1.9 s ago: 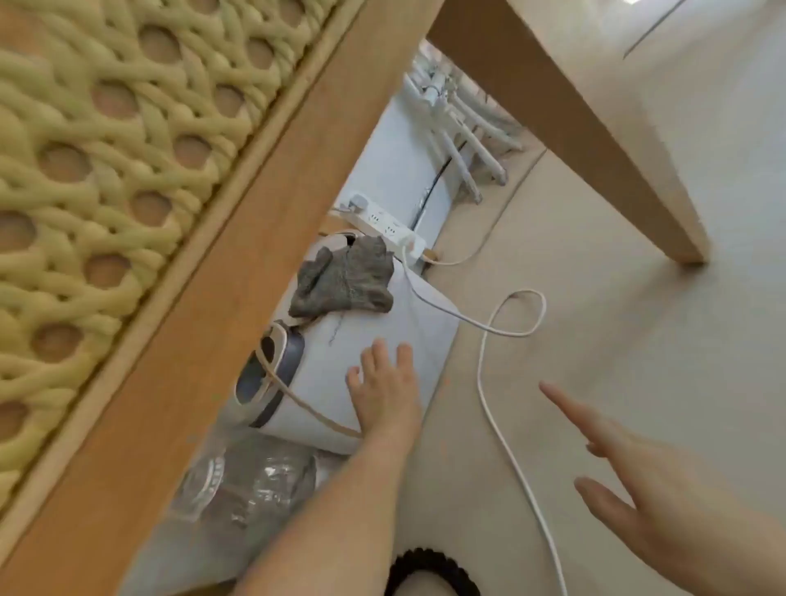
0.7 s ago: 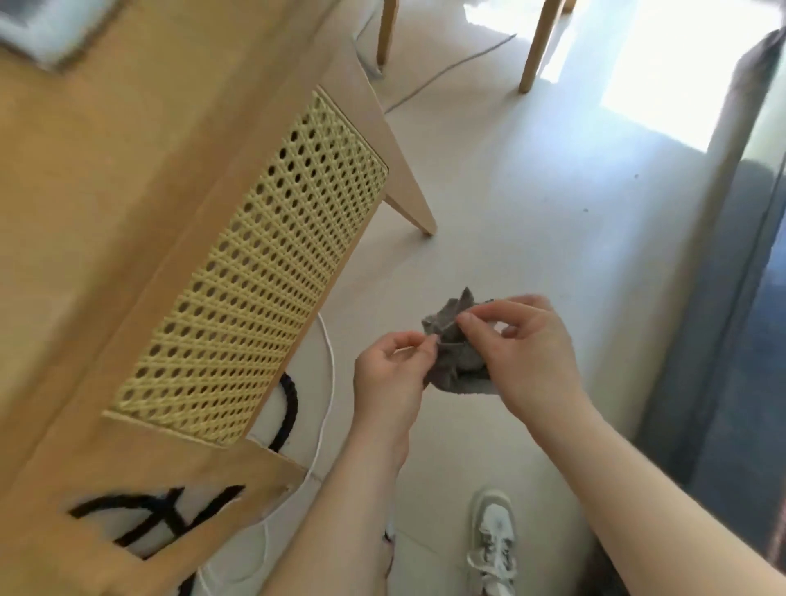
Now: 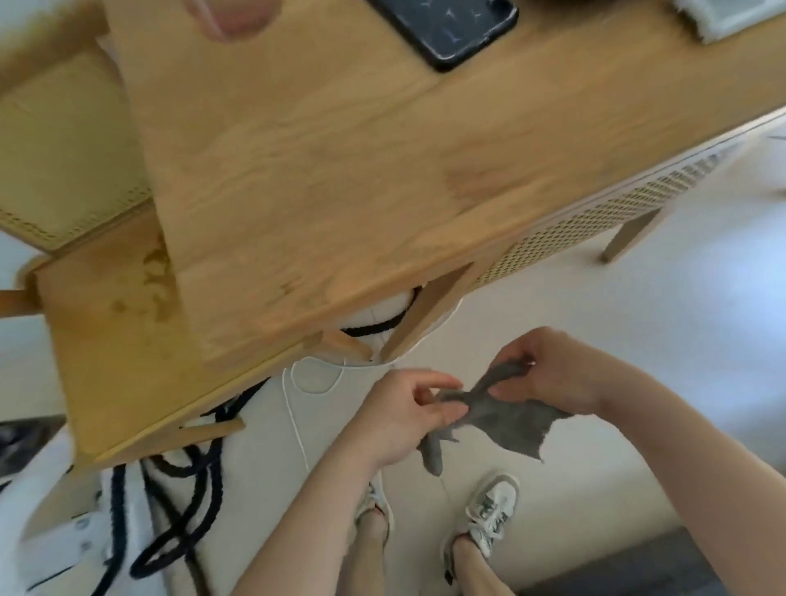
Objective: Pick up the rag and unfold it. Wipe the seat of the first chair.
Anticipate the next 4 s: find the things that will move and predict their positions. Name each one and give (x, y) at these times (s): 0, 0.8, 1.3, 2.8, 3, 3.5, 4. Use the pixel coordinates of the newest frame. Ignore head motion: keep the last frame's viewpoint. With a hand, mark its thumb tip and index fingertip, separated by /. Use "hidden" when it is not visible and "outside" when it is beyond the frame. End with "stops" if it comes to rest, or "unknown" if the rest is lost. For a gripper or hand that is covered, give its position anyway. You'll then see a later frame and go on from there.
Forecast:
gray cloth rag: (497, 414) (85, 452) outside (112, 387) (117, 382) (115, 370) (104, 358)
left hand: (455, 408)/(456, 396) (87, 477)/(60, 503) outside (60, 374)/(71, 383) (58, 377)/(72, 386) (62, 379)/(72, 386) (64, 380)/(75, 388)
right hand: (482, 394)/(476, 389) (166, 388)/(168, 402) (21, 395)/(22, 402) (104, 405)/(126, 380) (133, 401)/(140, 383) (132, 391)/(129, 374) (128, 374)/(125, 360)

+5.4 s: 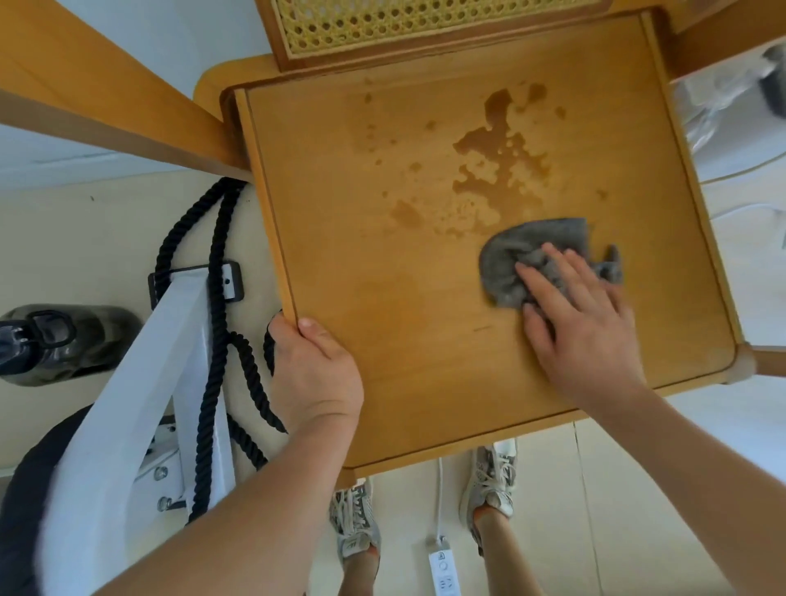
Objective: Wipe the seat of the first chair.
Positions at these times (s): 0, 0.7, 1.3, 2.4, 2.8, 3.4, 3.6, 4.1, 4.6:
gray cloth rag: (544, 259) (613, 286) (625, 185) (651, 285) (676, 270) (586, 292) (423, 317) (386, 303) (392, 340)
left hand: (294, 322)/(284, 320) (395, 339)/(382, 294) (463, 336)/(477, 292) (454, 346)/(463, 311) (457, 341)/(470, 306) (464, 325)/(469, 300) (386, 293)/(402, 281) (369, 235)/(405, 216) (353, 357)/(367, 341)
right hand: (518, 310)/(510, 274) (562, 311)/(573, 276) (586, 208)/(596, 167) (588, 315)/(608, 279) (637, 305)/(646, 273) (558, 335)/(556, 294) (369, 382)/(367, 325) (403, 284)/(384, 267) (431, 380)/(413, 336)

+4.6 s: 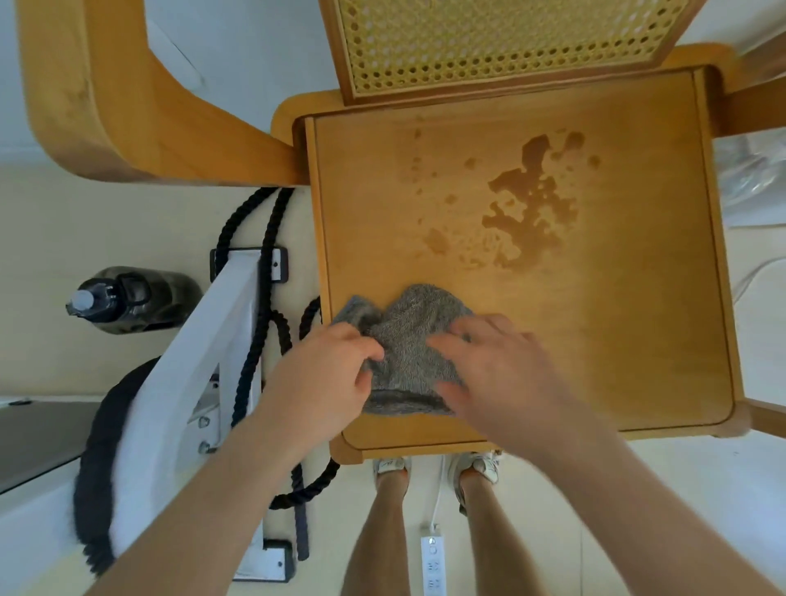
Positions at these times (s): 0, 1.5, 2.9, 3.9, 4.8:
gray cloth rag: (408, 349) (417, 260) (458, 150) (515, 246) (534, 244)
left hand: (373, 359)/(387, 346) (323, 216)/(333, 232) (313, 217)/(324, 237) (353, 234)/(346, 177) (485, 204)/(472, 207)
right hand: (435, 389)/(426, 349) (386, 275)/(381, 242) (436, 168)/(447, 126) (497, 271)/(527, 230) (536, 274)/(540, 236)

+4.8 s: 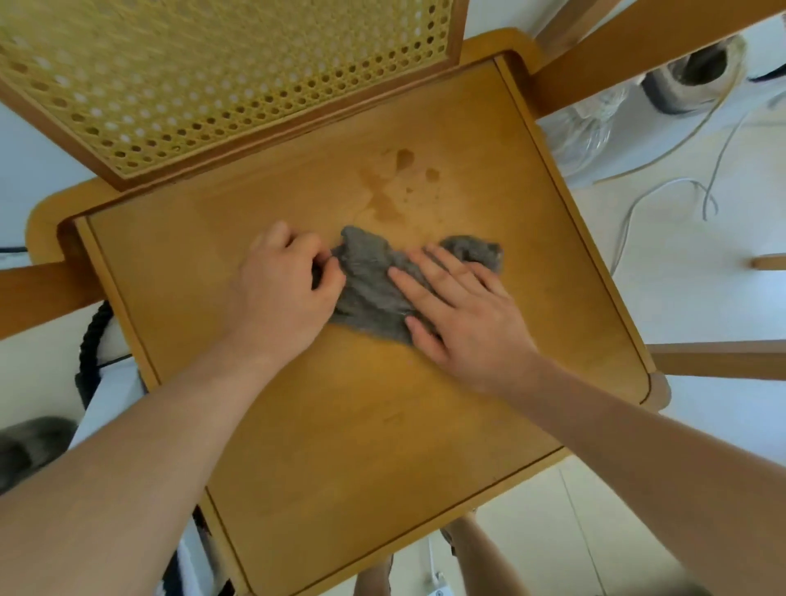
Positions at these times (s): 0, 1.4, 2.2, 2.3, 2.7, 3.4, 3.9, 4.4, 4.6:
gray cloth rag: (403, 283) (444, 111) (407, 137) (445, 120) (480, 94) (452, 172) (426, 171) (422, 174) (299, 234)
left hand: (332, 258)/(321, 263) (305, 234)/(293, 191) (307, 239)/(292, 196) (308, 238)/(294, 195) (307, 237)/(293, 193) (310, 237)/(294, 194) (298, 235)/(303, 203) (212, 282)/(213, 243) (163, 298)/(151, 264)
right hand: (417, 314)/(408, 270) (405, 129)/(443, 89) (381, 162)/(408, 107) (410, 139)/(453, 81) (446, 132)/(439, 99) (390, 142)/(411, 111) (357, 156)/(358, 125) (372, 163)/(380, 123) (205, 260)/(200, 211)

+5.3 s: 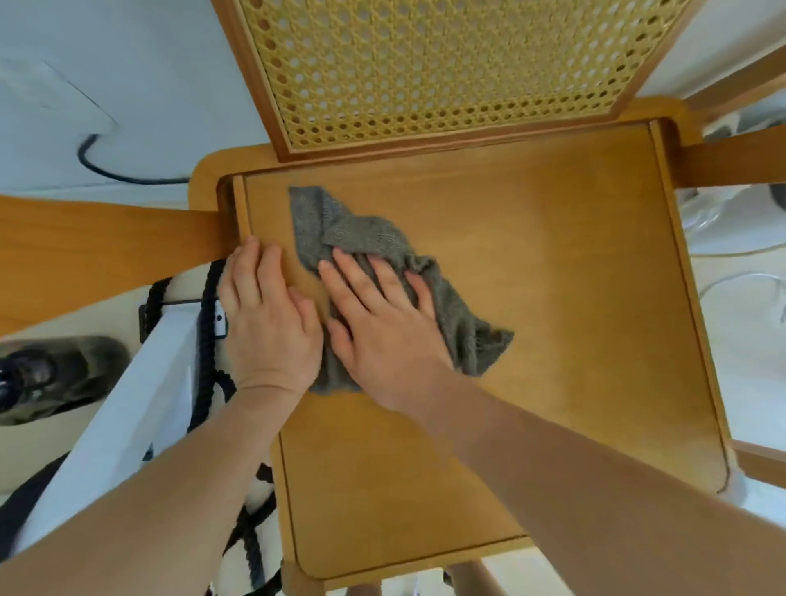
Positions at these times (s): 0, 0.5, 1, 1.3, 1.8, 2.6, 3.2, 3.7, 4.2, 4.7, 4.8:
gray cloth rag: (387, 292) (469, 347) (469, 356) (465, 363) (692, 159) (462, 382) (469, 305) (436, 315) (471, 335) (465, 394) (475, 389)
left hand: (287, 289)/(270, 249) (335, 331)/(332, 277) (409, 443)/(408, 409) (375, 439)/(383, 409) (212, 194)/(298, 109) (310, 360)/(334, 325) (268, 342)/(267, 345) (263, 343)/(258, 343) (264, 343)/(259, 345) (259, 343)/(249, 343) (261, 342)/(250, 340)
right hand: (343, 317)/(338, 261) (395, 378)/(407, 322) (575, 413)/(565, 357) (602, 415)/(596, 400) outside (654, 360)/(637, 350) (425, 324)/(407, 271) (374, 317)/(351, 271) (401, 335)/(377, 286) (410, 406)/(391, 349) (439, 396)/(417, 345)

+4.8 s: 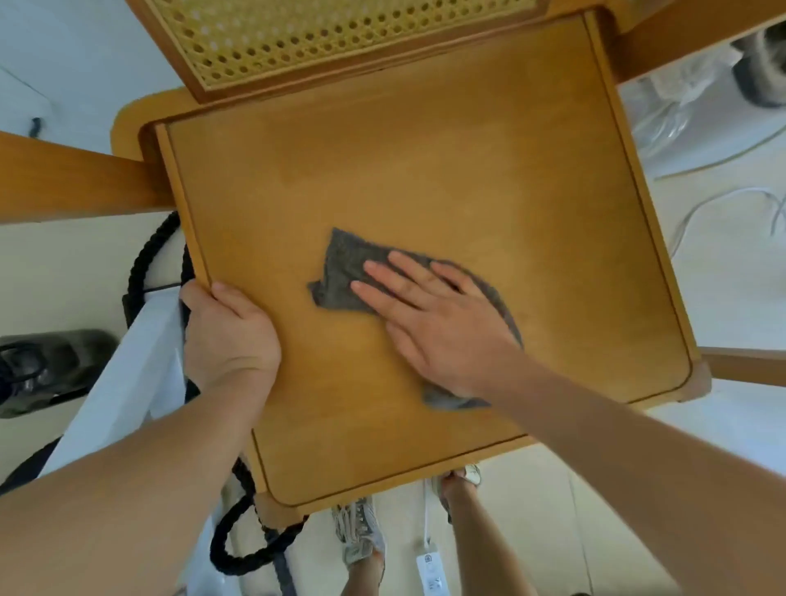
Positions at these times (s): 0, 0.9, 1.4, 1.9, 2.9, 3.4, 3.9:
gray cloth rag: (424, 310) (537, 364) (532, 365) (499, 324) (553, 101) (551, 126) (571, 195)
left hand: (206, 288)/(202, 292) (230, 338)/(233, 324) (246, 398)/(251, 370) (266, 434)/(232, 392) (460, 183)/(465, 135) (440, 184)/(441, 139) (436, 184)/(442, 141)
right hand: (388, 320)/(362, 274) (497, 367)/(545, 326) (532, 396)/(535, 342) (503, 371)/(487, 319) (534, 75)/(572, 33) (574, 41)/(584, 12) (572, 165)/(602, 119)

